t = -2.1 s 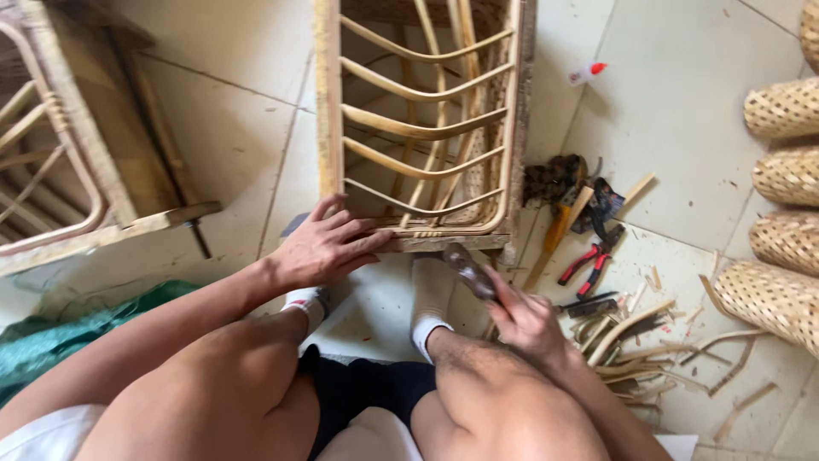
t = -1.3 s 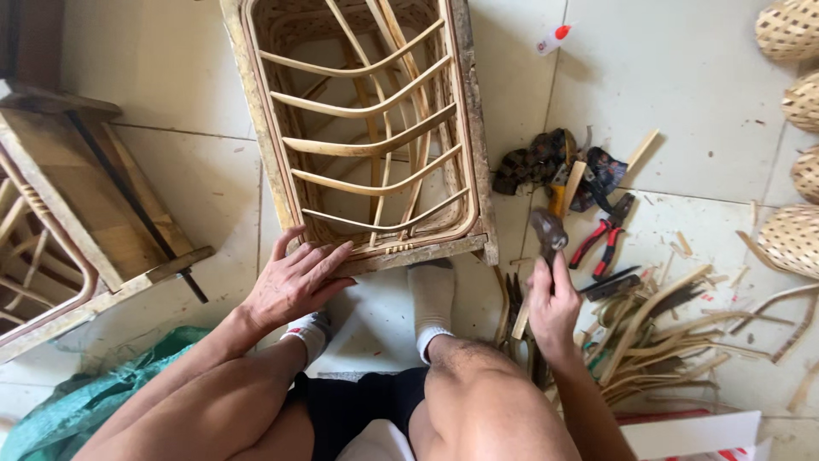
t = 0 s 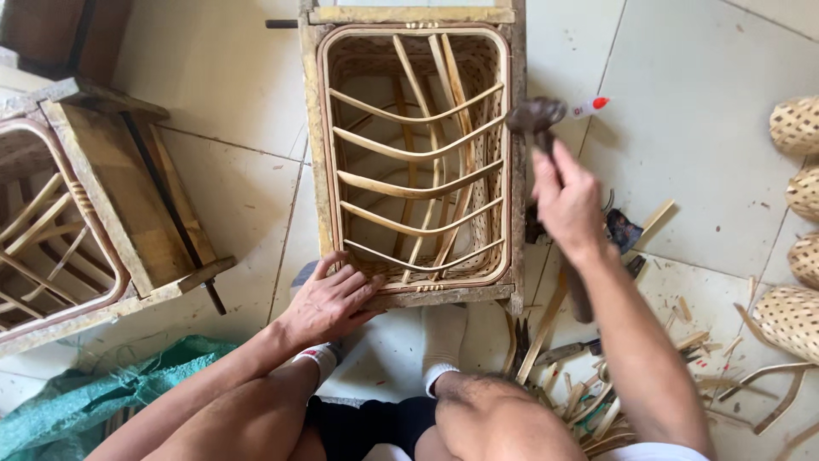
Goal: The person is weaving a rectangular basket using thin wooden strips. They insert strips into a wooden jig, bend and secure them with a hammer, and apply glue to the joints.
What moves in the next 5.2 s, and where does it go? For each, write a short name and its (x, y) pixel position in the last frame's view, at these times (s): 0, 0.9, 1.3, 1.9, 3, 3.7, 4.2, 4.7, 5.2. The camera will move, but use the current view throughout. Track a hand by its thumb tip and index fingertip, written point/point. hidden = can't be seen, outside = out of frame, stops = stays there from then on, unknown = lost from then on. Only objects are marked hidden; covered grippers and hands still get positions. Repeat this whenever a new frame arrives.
dark-headed hammer: (550, 166) (560, 252) (316, 137) (372, 168) (538, 270) (517, 315) stops
small glue bottle with red cap: (586, 108) (586, 108) (586, 108) (586, 108) (586, 108) (586, 108) (610, 74) (456, 50) (395, 8)
left hand: (375, 312)/(382, 277) (343, 228)/(330, 195) (341, 229)/(331, 199) (325, 226)/(330, 207) (337, 246)/(320, 273) (334, 259)/(322, 278) (274, 212)/(312, 246) (312, 142)/(296, 122) (341, 57)/(303, 20)
right hand: (541, 158)/(537, 137) (575, 214)/(570, 209) (369, 135)/(360, 102) (416, 154)/(409, 127) (537, 255)/(543, 243) (568, 104)/(621, 92) (599, 76)/(613, 77) (469, 82)/(483, 45) (424, 50)/(426, 8)

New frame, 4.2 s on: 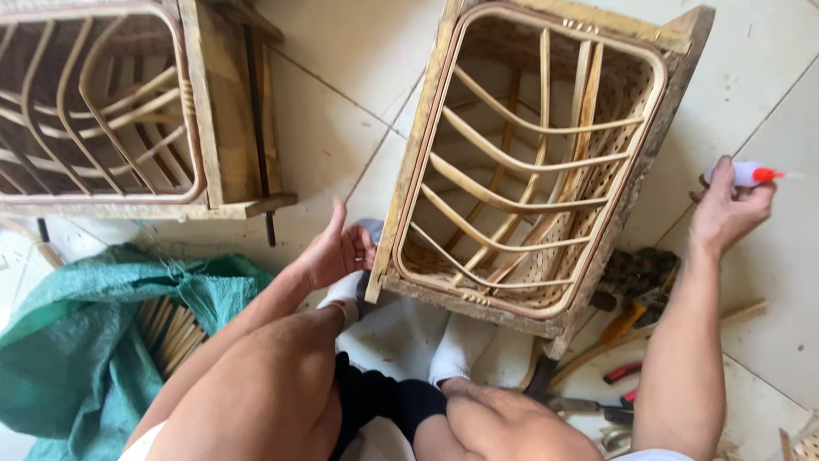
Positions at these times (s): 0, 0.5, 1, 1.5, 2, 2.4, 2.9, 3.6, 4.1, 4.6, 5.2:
small glue bottle with red cap: (746, 174) (609, 117) (560, 54) (556, 56) (586, 66) (611, 75) (649, 85) (684, 103) (652, 184) (652, 184) (630, 239)
left hand: (336, 200)/(363, 246) (404, 151)/(390, 120) (461, 68)/(433, 15) (457, 77)/(434, 22) (456, 79)/(431, 25) (452, 77)/(429, 26) (451, 81)/(432, 30) (449, 83)/(435, 34) (448, 79)/(435, 30) (447, 76)/(434, 24) (445, 73)/(434, 21)
right hand: (722, 163)/(737, 168) (593, 139)/(626, 106) (557, 90)/(579, 49) (560, 91)/(579, 58) (586, 98)/(606, 68) (602, 108)/(628, 74) (635, 118)/(664, 86) (666, 130)/(691, 106) (651, 188)/(623, 197) (653, 186)/(627, 190) (632, 243)/(607, 241)

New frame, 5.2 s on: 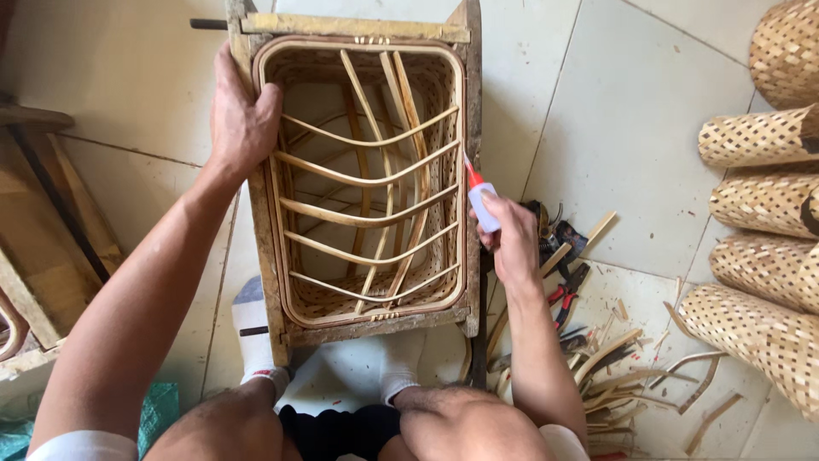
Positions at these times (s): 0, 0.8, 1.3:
small glue bottle with red cap: (484, 202) (483, 273) (476, 287)
left hand: (266, 88)/(233, 37) (261, 77)/(230, 35) (270, 67)/(251, 45)
right hand: (491, 203)/(477, 205) (489, 272)/(476, 270) (484, 284)/(472, 284)

